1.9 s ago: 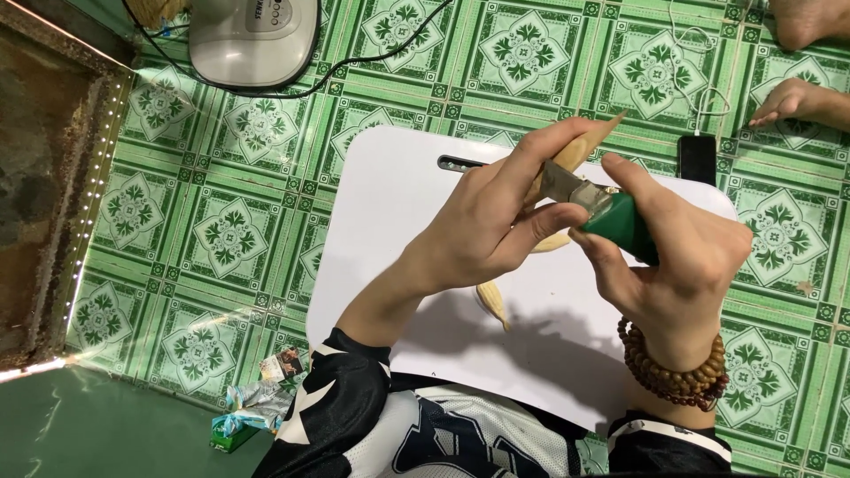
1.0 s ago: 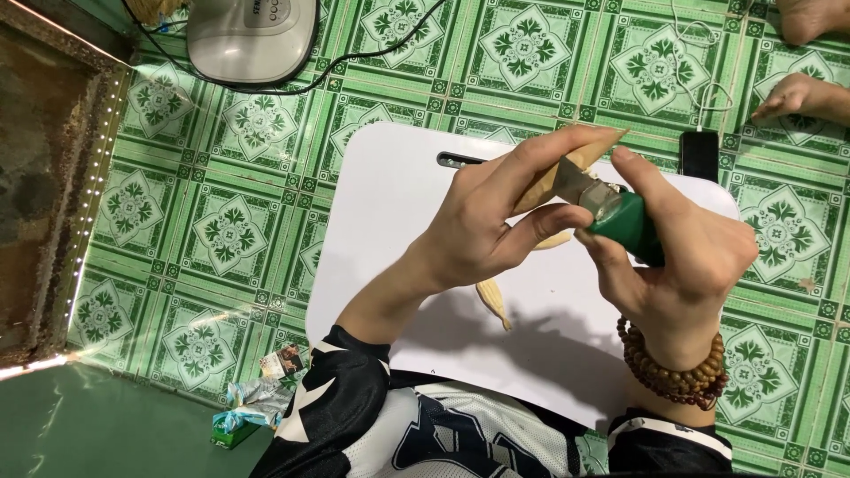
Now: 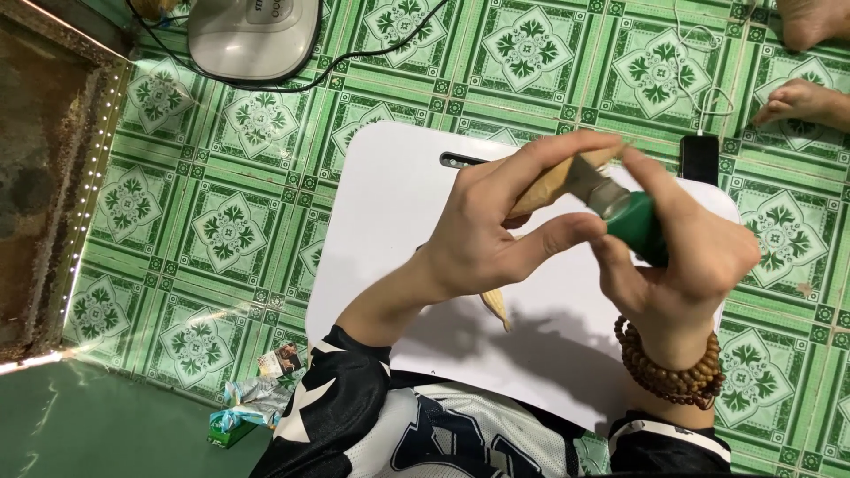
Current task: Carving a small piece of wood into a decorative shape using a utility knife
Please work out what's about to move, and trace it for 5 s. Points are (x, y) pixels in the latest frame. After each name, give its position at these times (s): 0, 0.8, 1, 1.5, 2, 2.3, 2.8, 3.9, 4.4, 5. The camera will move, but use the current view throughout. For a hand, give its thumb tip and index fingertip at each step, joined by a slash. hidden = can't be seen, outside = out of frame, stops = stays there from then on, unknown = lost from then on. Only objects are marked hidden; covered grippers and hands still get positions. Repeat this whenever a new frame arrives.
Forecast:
pointed light wood piece: (558, 177) (560, 156) (563, 157) (578, 171) (584, 178) (581, 175) (585, 178) (566, 170) (559, 164) (556, 173)
green utility knife: (628, 218) (600, 222) (601, 224) (609, 234) (615, 233) (612, 237) (612, 239) (605, 220) stops
left hand: (599, 234)/(609, 139) (588, 230)/(582, 86) (585, 228)/(581, 107) (590, 245)/(596, 116) (594, 250)/(601, 140) (590, 257)/(596, 128) (593, 261)/(596, 144) (591, 227)/(586, 142) (590, 229)/(589, 123) (590, 227)/(587, 137)
right hand: (590, 222)/(633, 153) (565, 223)/(589, 172) (558, 212)/(596, 168) (565, 230)/(600, 173) (572, 220)/(620, 164) (564, 228)/(603, 171) (569, 233)/(613, 170) (566, 209)/(613, 152) (565, 209)/(606, 155) (560, 197)/(613, 148)

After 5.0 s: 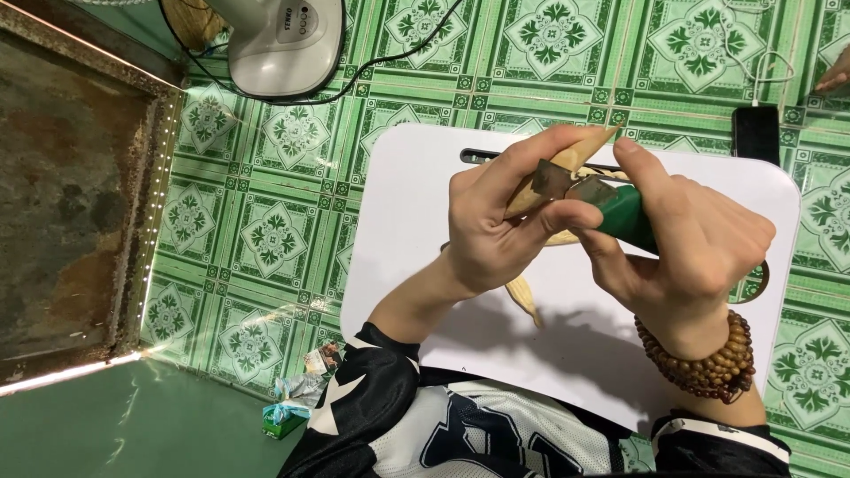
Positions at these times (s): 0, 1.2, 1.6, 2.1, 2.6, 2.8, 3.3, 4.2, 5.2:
pointed light wood piece: (555, 170) (579, 164) (624, 198) (582, 150) (576, 154) (577, 148) (585, 159) (582, 165) (565, 170)
green utility knife: (618, 211) (703, 197) (763, 222) (623, 196) (611, 215) stops
left hand: (597, 222)/(582, 131) (574, 187)/(590, 145) (606, 224)/(631, 175) (560, 196)/(604, 127) (585, 234)/(592, 105) (583, 221)/(593, 110) (593, 234)/(596, 122) (595, 240)/(596, 135) (591, 230)/(587, 143)
right hand: (571, 192)/(623, 137) (646, 196)/(693, 147) (658, 210)/(691, 175) (584, 207)/(617, 149) (578, 216)/(600, 156) (577, 208)/(612, 143) (582, 212)/(623, 144) (584, 217)/(625, 144) (578, 200)/(631, 136)

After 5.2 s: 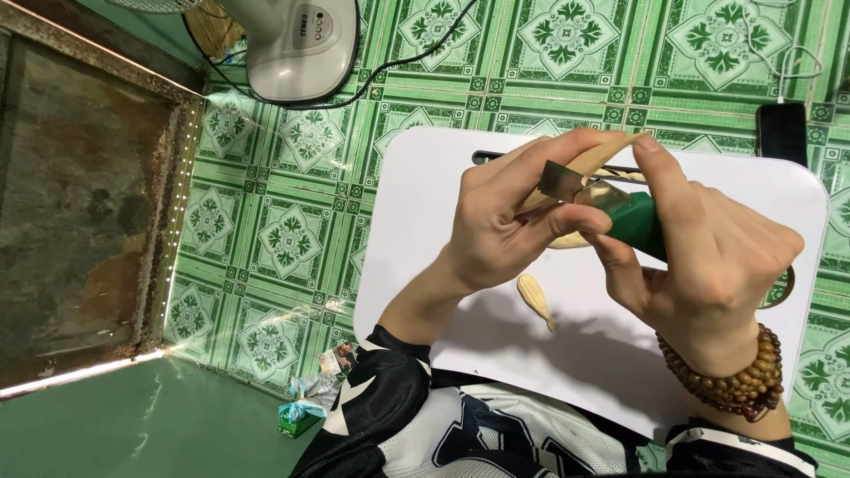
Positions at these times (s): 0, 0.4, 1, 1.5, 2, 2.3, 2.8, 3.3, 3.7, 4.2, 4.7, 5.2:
pointed light wood piece: (574, 169) (558, 184) (548, 161) (555, 171) (544, 183) (536, 193) (567, 151) (566, 139) (564, 148) (558, 179) (574, 156) (583, 165)
green utility knife: (630, 216) (635, 216) (646, 200) (641, 211) (640, 209) (709, 191) (651, 186) (621, 208) (620, 212) (639, 206) (614, 214) (621, 217)
left hand: (601, 231)/(597, 140) (600, 225)/(600, 160) (580, 195)/(594, 113) (593, 207)/(590, 130) (590, 204)/(572, 152) (591, 202)/(577, 181) (555, 182)/(585, 132) (563, 212)/(578, 89) (580, 218)/(579, 111) (588, 201)/(588, 143) (589, 225)/(595, 112) (598, 226)/(600, 130)
right hand: (591, 199)/(646, 132) (587, 196)/(647, 128) (606, 199)/(653, 128) (600, 204)/(644, 137) (600, 193)/(661, 126) (673, 172)/(754, 107) (611, 185)/(659, 123) (586, 200)/(619, 144) (583, 202)/(623, 144) (600, 194)/(655, 133) (579, 209)/(618, 148) (581, 205)/(631, 144)

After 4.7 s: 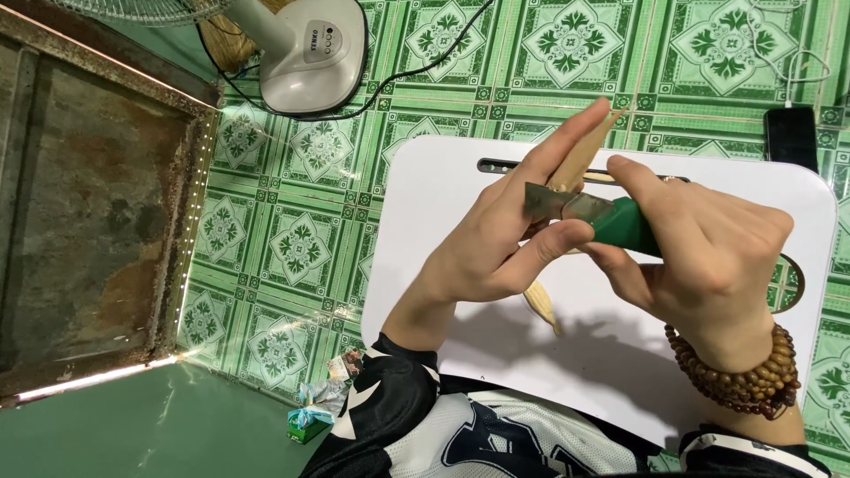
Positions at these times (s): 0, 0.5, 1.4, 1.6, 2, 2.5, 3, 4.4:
pointed light wood piece: (572, 166) (581, 175) (572, 174) (575, 172) (572, 174) (561, 183) (565, 182) (574, 178)
green utility knife: (615, 223) (622, 225) (631, 225) (631, 225) (631, 224) (631, 220) (629, 217) (675, 207)
left hand: (588, 234)/(592, 124) (597, 234)/(598, 141) (600, 241)/(590, 128) (603, 238)/(600, 135) (598, 239)/(587, 147) (604, 230)/(594, 147) (599, 224)/(594, 156) (587, 203)/(610, 150)
right hand: (579, 218)/(617, 158) (581, 213)/(630, 154) (593, 225)/(624, 158) (591, 225)/(625, 160) (585, 214)/(638, 155) (587, 210)/(638, 148) (591, 204)/(642, 145) (618, 210)/(669, 146)

